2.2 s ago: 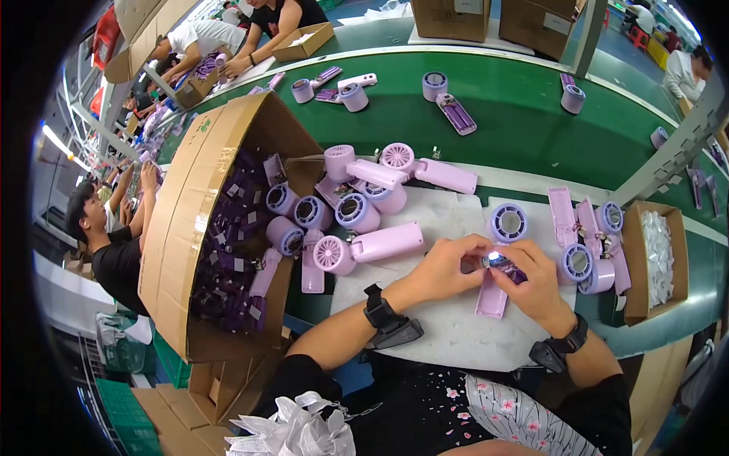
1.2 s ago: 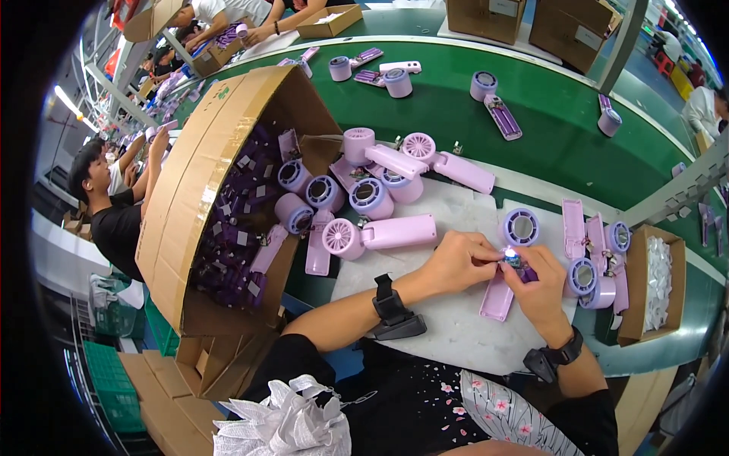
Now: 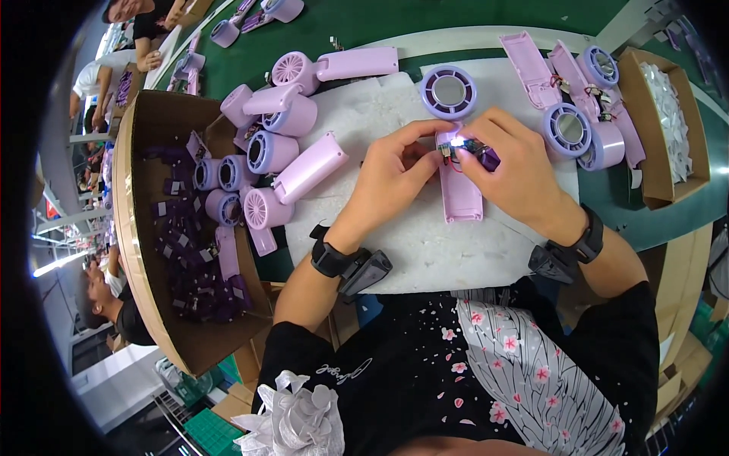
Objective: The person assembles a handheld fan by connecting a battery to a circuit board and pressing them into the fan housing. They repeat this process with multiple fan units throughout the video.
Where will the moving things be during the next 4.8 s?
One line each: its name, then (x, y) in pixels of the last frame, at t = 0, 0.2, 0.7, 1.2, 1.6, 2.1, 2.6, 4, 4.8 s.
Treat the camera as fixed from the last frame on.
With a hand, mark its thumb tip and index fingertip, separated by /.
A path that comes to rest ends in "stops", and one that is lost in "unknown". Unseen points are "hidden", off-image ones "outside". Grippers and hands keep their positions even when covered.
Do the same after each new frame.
lilac handheld fan with open housing: (454, 137) (456, 139) (467, 140) (479, 145) (458, 130) (443, 134) (439, 131) (454, 126) (461, 119)
purple battery pack: (486, 158) (488, 162) (498, 155) (503, 174) (489, 164) (491, 143) (488, 140) (490, 149) (498, 146)
small green circuit board: (458, 148) (459, 150) (470, 147) (486, 156) (465, 144) (451, 149) (448, 144) (453, 138) (463, 131)
white adhesive backing paper: hidden hidden hidden hidden hidden (501, 167) (502, 155) (512, 149) (518, 140)
left hand: (436, 158)/(451, 127) (439, 161)/(451, 131) (445, 155)/(461, 134) (462, 153)/(482, 137) (446, 143)/(464, 126) (438, 155)/(451, 141) (431, 154)/(445, 137) (446, 159)/(462, 129) (454, 148)/(469, 120)
right hand: (466, 156)/(468, 140) (467, 156)/(469, 142) (475, 152)/(477, 138) (490, 182)/(495, 147) (485, 176)/(474, 126) (506, 169)/(496, 138) (506, 175)/(510, 154) (515, 175)/(516, 164) (519, 161)/(522, 156)

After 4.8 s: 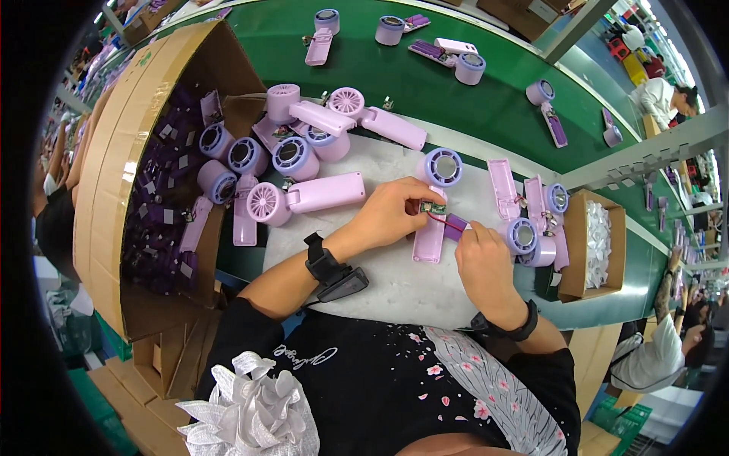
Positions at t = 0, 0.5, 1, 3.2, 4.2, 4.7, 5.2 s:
lilac handheld fan with open housing: (435, 199) (441, 204) (447, 199) (448, 196) (427, 194) (425, 198) (426, 212)
purple battery pack: (459, 229) (462, 235) (471, 233) (471, 233) (460, 236) (451, 255) (460, 260)
white adhesive backing paper: (469, 229) (476, 232) (552, 126) hidden hidden hidden hidden
left hand: (421, 219)/(440, 202) (429, 221)/(448, 204) (438, 217)/(456, 200) (435, 218)/(448, 205) (409, 205)/(424, 195) (398, 209)/(422, 193) (417, 218)/(437, 196)
right hand: (465, 245)/(469, 241) (481, 243)/(483, 237) (558, 123)/(563, 122) (669, 278)/(648, 171) (445, 245)/(452, 204) (460, 285)/(443, 212) (466, 303)/(455, 210)

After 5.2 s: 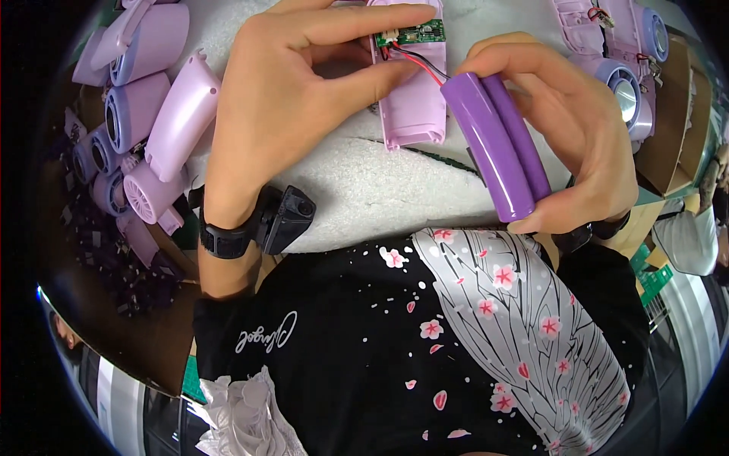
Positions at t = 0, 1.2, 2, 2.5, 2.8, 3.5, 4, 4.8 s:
lilac handheld fan with open housing: (408, 51) (408, 54) (413, 48) outside (364, 49) outside hidden hidden
purple battery pack: (497, 146) (422, 104) (418, 80) (416, 63) (402, 89) outside hidden hidden
small green circuit board: (410, 34) (430, 31) (411, 23) (404, 15) (401, 12) hidden hidden hidden
left hand: (394, 68)/(420, 18) (397, 52)/(425, 9) (411, 64)/outside (396, 46)/outside (394, 51)/outside (411, 24)/outside (440, 24)/outside (458, 22)/outside
right hand: (511, 228)/(467, 45) (435, 146)/(427, 82) (425, 109)/(452, 57) (411, 87)/(410, 6) (414, 91)/(407, 35) (439, 4)/outside unknown

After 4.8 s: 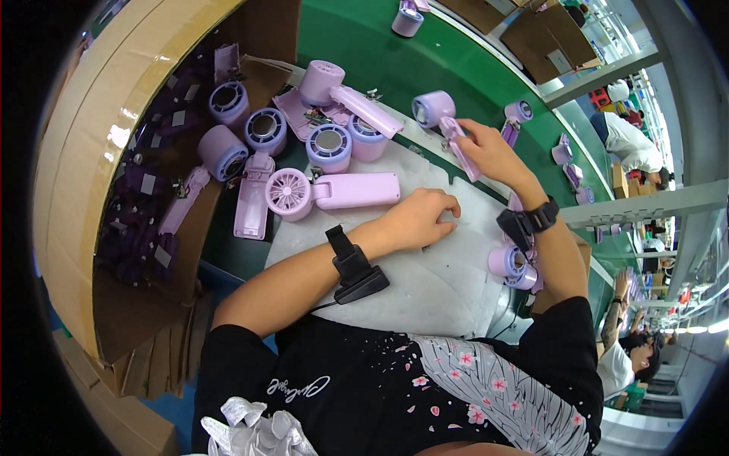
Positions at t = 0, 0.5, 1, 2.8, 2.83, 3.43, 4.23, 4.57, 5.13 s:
lilac handheld fan with open housing: (449, 131) (466, 211) (460, 230) (446, 217) (447, 217) (451, 217) (458, 220) stops
purple battery pack: hidden hidden hidden (486, 343) (486, 349) (444, 255) stops
small green circuit board: hidden hidden hidden (421, 208) (421, 207) (412, 220) (424, 222) stops
left hand: (451, 227)/(454, 211) (467, 213)/(476, 179) (467, 209)/(490, 193) (433, 234)/(430, 210) (430, 233)/(426, 209) (410, 234)/(413, 219) (421, 242)/(431, 215) (423, 242)/(431, 222) (416, 233)/(430, 222)
right hand: (460, 143)/(455, 127) (482, 224)/(478, 194) (411, 213)/(393, 192) (498, 293)/(475, 285) (492, 306)/(468, 296) (429, 248)/(434, 231) (430, 244)/(436, 234) stops

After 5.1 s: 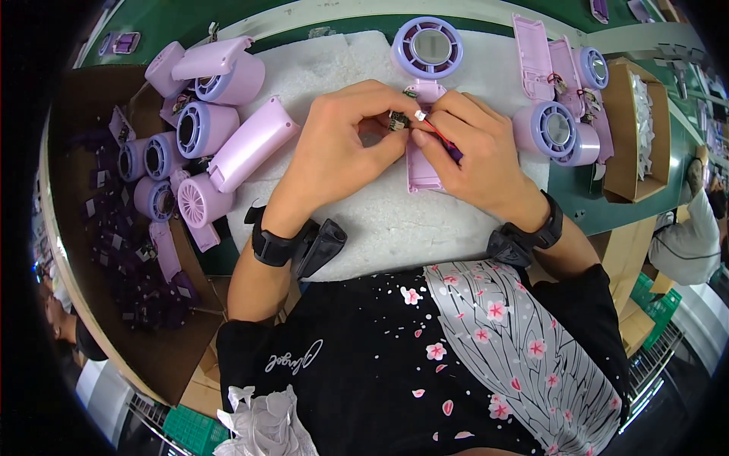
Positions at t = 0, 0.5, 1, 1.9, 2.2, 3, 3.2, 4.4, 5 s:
purple battery pack: (452, 150) (451, 148) (466, 138) (458, 129) (459, 129) (460, 152) (459, 151) (453, 162) (453, 162)
small green circuit board: (399, 120) (395, 115) (395, 112) (394, 107) (399, 104) (419, 103) (421, 103) (426, 102) (431, 114)
left hand: (396, 132)/(410, 110) (417, 120)/(412, 115) (412, 108)/(407, 118) (401, 132)/(404, 100) (399, 128)/(398, 96) (396, 122)/(412, 86) (400, 119)/(409, 83) (413, 123)/(417, 86) (405, 135)/(422, 97)
right hand: (424, 136)/(427, 126) (421, 138)/(428, 128) (426, 128)/(425, 111) (422, 128)/(426, 120) (426, 125)/(431, 119) (428, 119)/(425, 90) (428, 119)/(426, 89) (431, 108)/(436, 89) (439, 119)/(442, 104)

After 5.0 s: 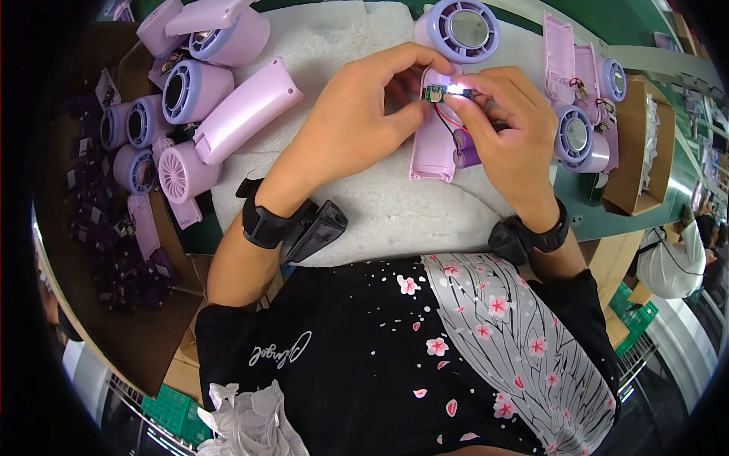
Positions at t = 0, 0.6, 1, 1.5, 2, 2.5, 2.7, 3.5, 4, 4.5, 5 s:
lilac handheld fan with open housing: (443, 82) (444, 85) (444, 80) (444, 73) (439, 89) (438, 83) (436, 85) (430, 79) (407, 77) (412, 80) (428, 78)
purple battery pack: (473, 146) (473, 146) (473, 146) (485, 131) (475, 142) (472, 137) (470, 138) (467, 132) (456, 127) (455, 131) (469, 130)
small green circuit board: (448, 92) (442, 95) (434, 93) (441, 85) (436, 100) (435, 95) (433, 95) (427, 90) (406, 87) (411, 91) (426, 89)
left hand: (418, 112)/(440, 74) (421, 112)/(440, 77) (422, 103)/(453, 75) (420, 99)/(453, 71) (415, 115)/(447, 87) (413, 107)/(444, 82) (411, 108)/(443, 84) (403, 104)/(433, 79) (385, 98)/(413, 71) (386, 102)/(416, 76) (399, 99)/(435, 74)
right hand: (455, 99)/(461, 83) (454, 98)/(459, 84) (450, 95)/(463, 78) (500, 154)/(506, 136) (488, 163)/(492, 152) (488, 159)/(491, 147) (482, 158)/(487, 150) (477, 157)/(480, 147) (461, 152)/(468, 141) (466, 151)/(474, 145) (487, 148)/(496, 142)

